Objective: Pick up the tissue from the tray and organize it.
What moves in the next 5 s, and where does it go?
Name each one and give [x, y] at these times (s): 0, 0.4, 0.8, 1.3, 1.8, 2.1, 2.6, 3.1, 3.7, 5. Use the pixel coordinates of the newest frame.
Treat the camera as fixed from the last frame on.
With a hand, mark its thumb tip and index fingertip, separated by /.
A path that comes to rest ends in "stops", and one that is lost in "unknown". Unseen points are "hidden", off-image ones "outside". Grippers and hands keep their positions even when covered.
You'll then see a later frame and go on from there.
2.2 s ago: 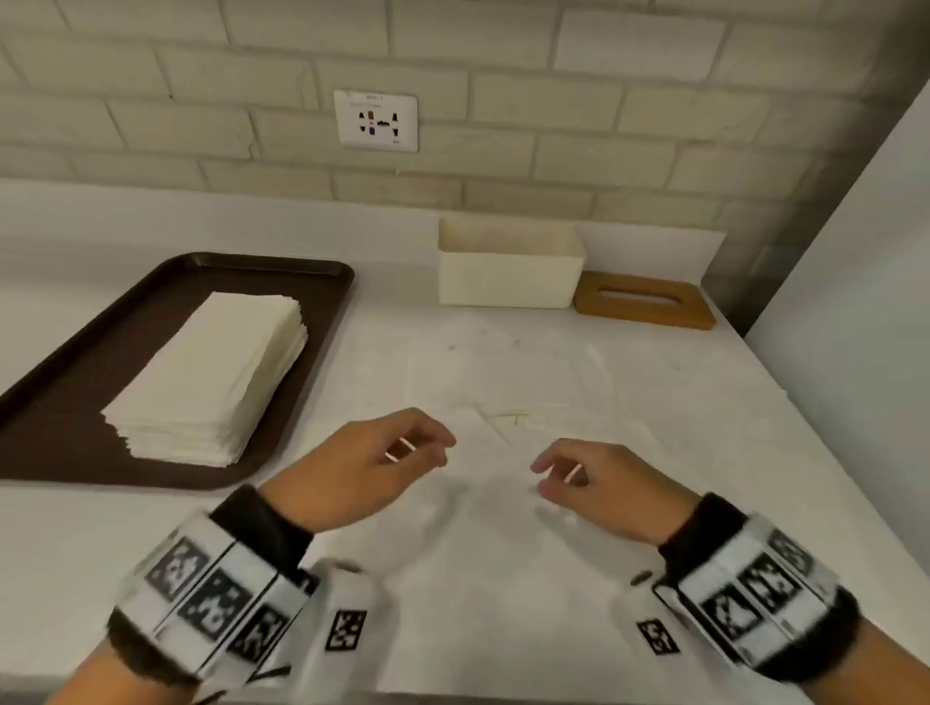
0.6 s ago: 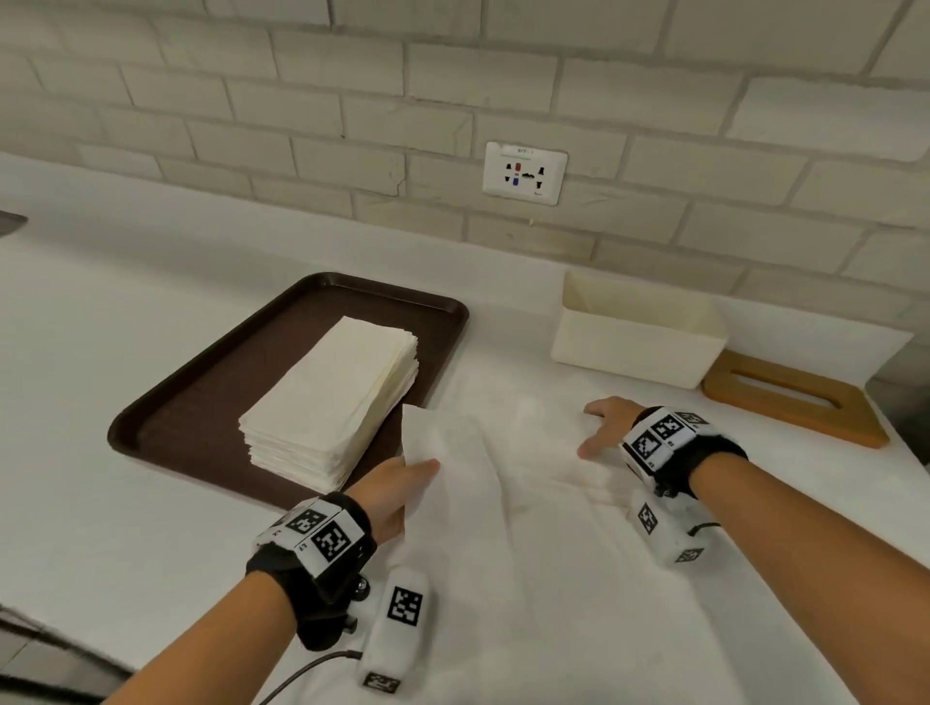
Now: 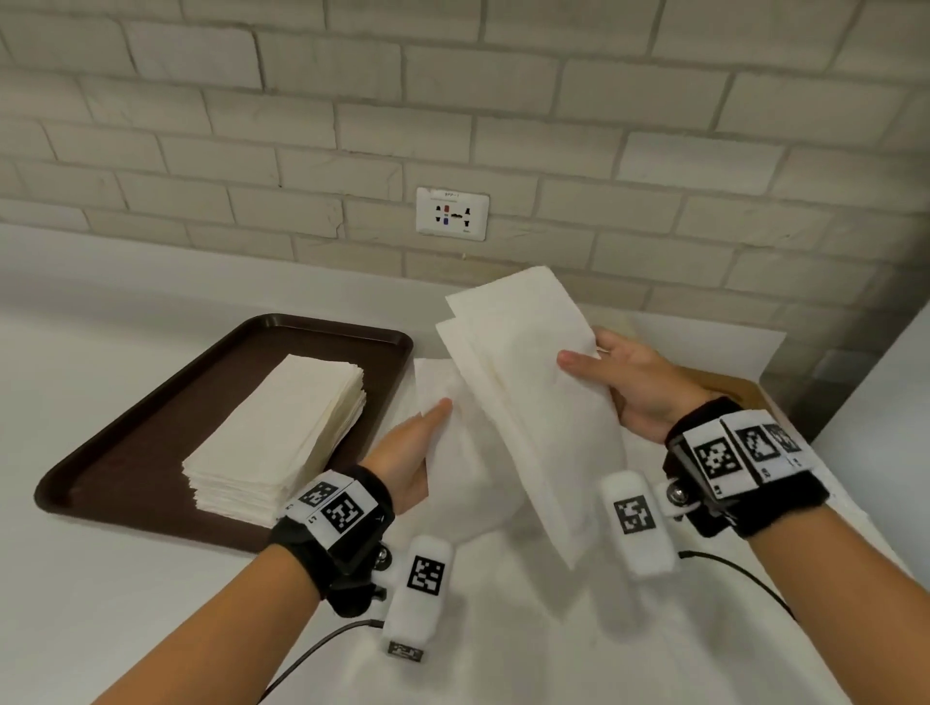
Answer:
bunch of white tissues: [509, 414] [526, 460] [516, 461] [494, 438] [500, 478] [430, 484] [302, 468] [432, 430] [439, 454] [299, 463]
left hand: [453, 400]/[481, 406] [445, 378]/[521, 401] [468, 400]/[501, 408] [427, 390]/[463, 397] [450, 379]/[514, 408] [419, 423]/[427, 424] [287, 417]/[301, 411] [381, 378]/[413, 386] [404, 374]/[444, 386] [274, 411]/[288, 411]
right hand: [556, 358]/[548, 337] [543, 429]/[542, 417] [530, 418]/[536, 402] [595, 356]/[579, 349] [517, 384]/[511, 387] [471, 441]/[476, 423] [450, 586]/[440, 537] [471, 379]/[457, 352] [439, 420]/[434, 406] [446, 429]/[457, 416]

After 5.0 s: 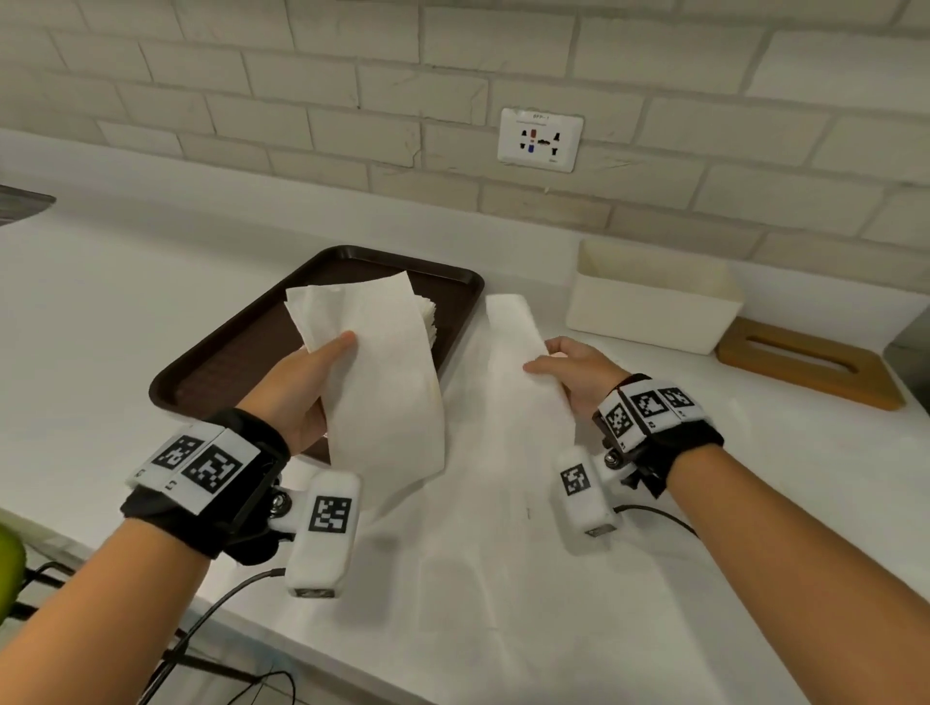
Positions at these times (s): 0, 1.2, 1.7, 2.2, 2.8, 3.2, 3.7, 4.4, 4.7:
bunch of white tissues: [378, 385] [412, 375] [329, 365] [342, 367] [588, 401] [673, 412] [668, 477] [630, 619] [626, 633]
left hand: [355, 332]/[367, 336] [383, 309]/[397, 323] [292, 306]/[307, 320] [316, 306]/[333, 318] [571, 265]/[628, 316] [674, 412]/[664, 391] [633, 460]/[611, 410] [560, 607]/[545, 528] [557, 627]/[564, 581]
right hand: [521, 369]/[533, 356] [459, 418]/[473, 394] [446, 474]/[480, 411] [498, 410]/[508, 390] [599, 313]/[623, 292] [723, 374]/[720, 346] [760, 517]/[760, 453] [727, 647]/[750, 602] [696, 699]/[702, 641]

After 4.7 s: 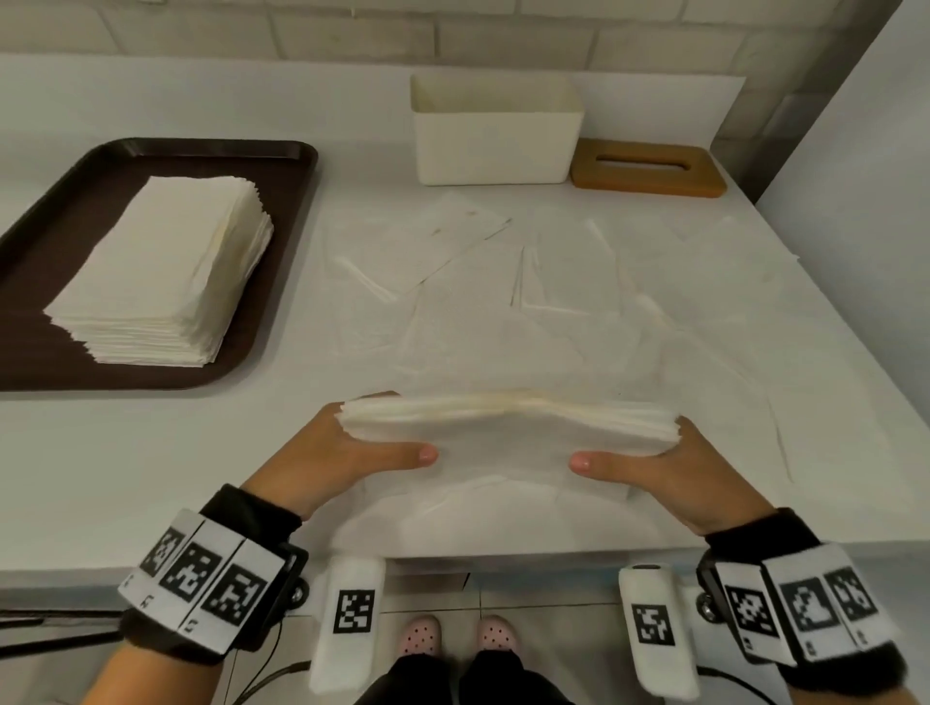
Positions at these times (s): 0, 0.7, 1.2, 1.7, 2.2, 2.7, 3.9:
bunch of white tissues: [506, 436] [497, 419] [500, 428] [509, 443] [504, 445] [533, 380] [564, 343]
left hand: [442, 453]/[443, 413] [422, 445]/[434, 415] [425, 458]/[432, 402] [447, 480]/[453, 405] [444, 475]/[457, 423] [433, 428]/[436, 418] [564, 405]/[556, 350]
right hand: [570, 465]/[569, 419] [567, 433]/[563, 404] [567, 443]/[565, 398] [572, 475]/[561, 421] [560, 463]/[553, 422] [604, 373]/[612, 330] [554, 348]/[559, 303]

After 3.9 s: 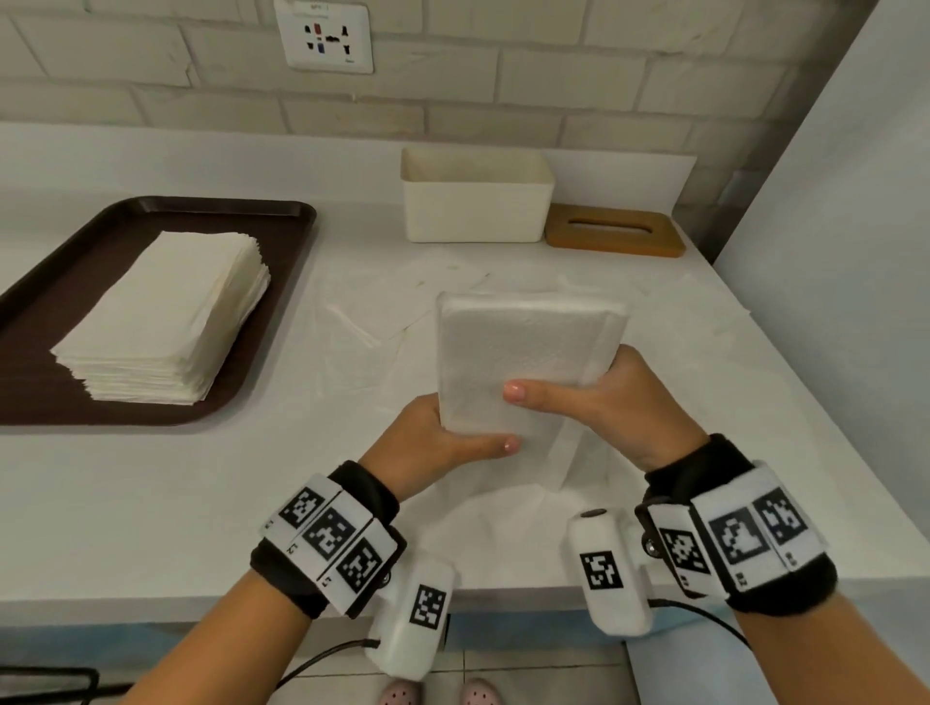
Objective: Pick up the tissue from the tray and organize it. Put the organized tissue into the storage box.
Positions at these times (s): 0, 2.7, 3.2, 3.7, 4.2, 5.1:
bunch of white tissues: hidden hidden hidden [599, 297] [597, 221] [478, 239]

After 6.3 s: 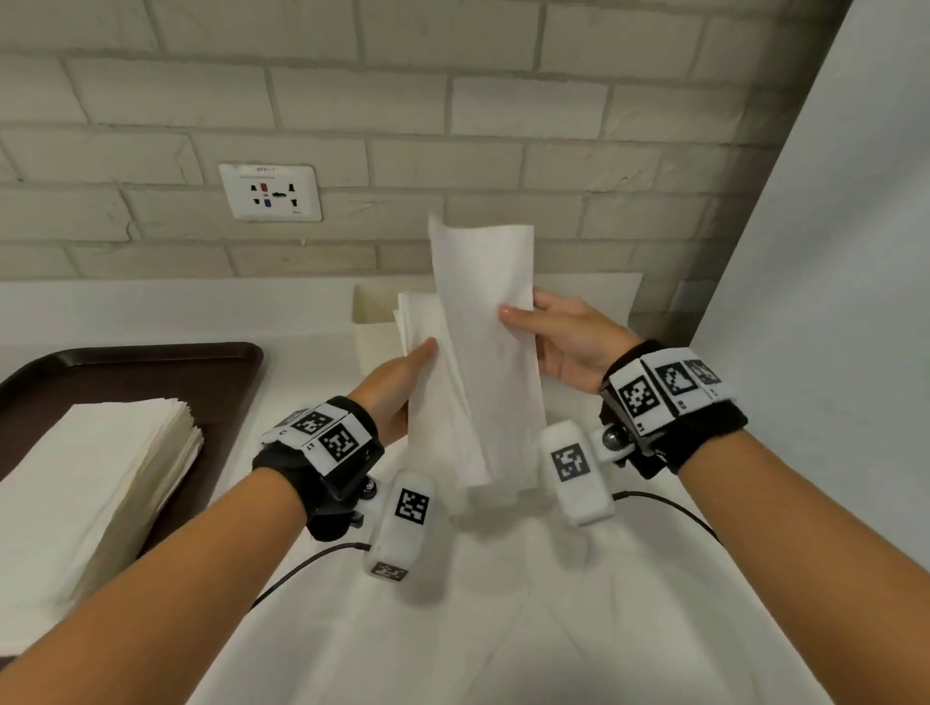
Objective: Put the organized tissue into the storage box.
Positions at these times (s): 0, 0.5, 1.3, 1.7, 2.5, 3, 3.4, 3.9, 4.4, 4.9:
bunch of white tissues: [472, 371] [417, 399] [271, 408] [376, 401] [265, 409] [260, 413] [435, 389] [505, 472] [491, 534] outside
left hand: [443, 340]/[462, 358] [400, 358]/[409, 364] [245, 371]/[257, 375] [336, 350]/[355, 359] [242, 359]/[251, 364] [223, 369]/[242, 370] [393, 324]/[428, 340] [519, 437]/[520, 427] [402, 539]/[406, 515] outside
right hand: [496, 311]/[481, 301] [436, 386]/[438, 379] [417, 455]/[429, 434] [394, 316]/[387, 288] [420, 436]/[455, 432] [411, 380]/[419, 361] [427, 345]/[428, 325] [525, 436]/[511, 372] [576, 532]/[569, 503] outside

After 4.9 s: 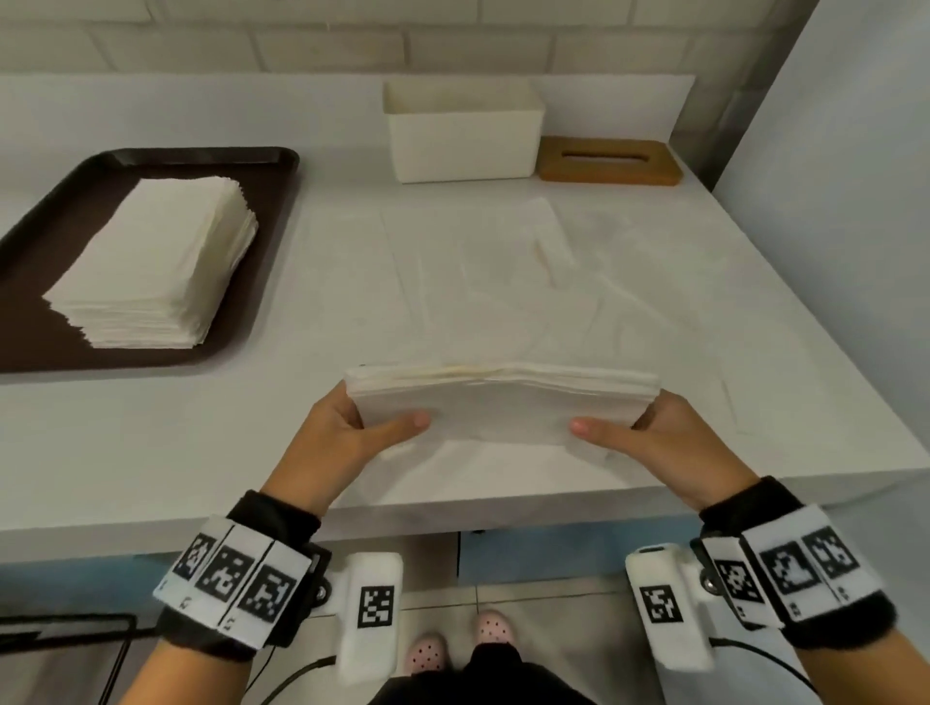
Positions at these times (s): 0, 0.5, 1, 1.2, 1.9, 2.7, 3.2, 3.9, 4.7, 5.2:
bunch of white tissues: [501, 403] [501, 403] [496, 388] [496, 397] [514, 285] [519, 290] [554, 283] [484, 411] [480, 407] [480, 289]
left hand: [427, 416]/[419, 397] [437, 419]/[442, 381] [431, 402]/[433, 356] [441, 416]/[445, 363] [455, 372]/[461, 342] [519, 362]/[515, 324] [507, 376]/[499, 356] [418, 434]/[414, 405] [422, 435]/[427, 412] [424, 309]/[420, 261]
right hand: [570, 422]/[563, 386] [561, 421]/[554, 390] [562, 402]/[554, 365] [554, 418]/[543, 375] [551, 228]/[545, 203] [501, 310]/[510, 275] [568, 264]/[575, 209] [559, 426]/[558, 386] [541, 430]/[539, 399] [556, 293]/[548, 261]

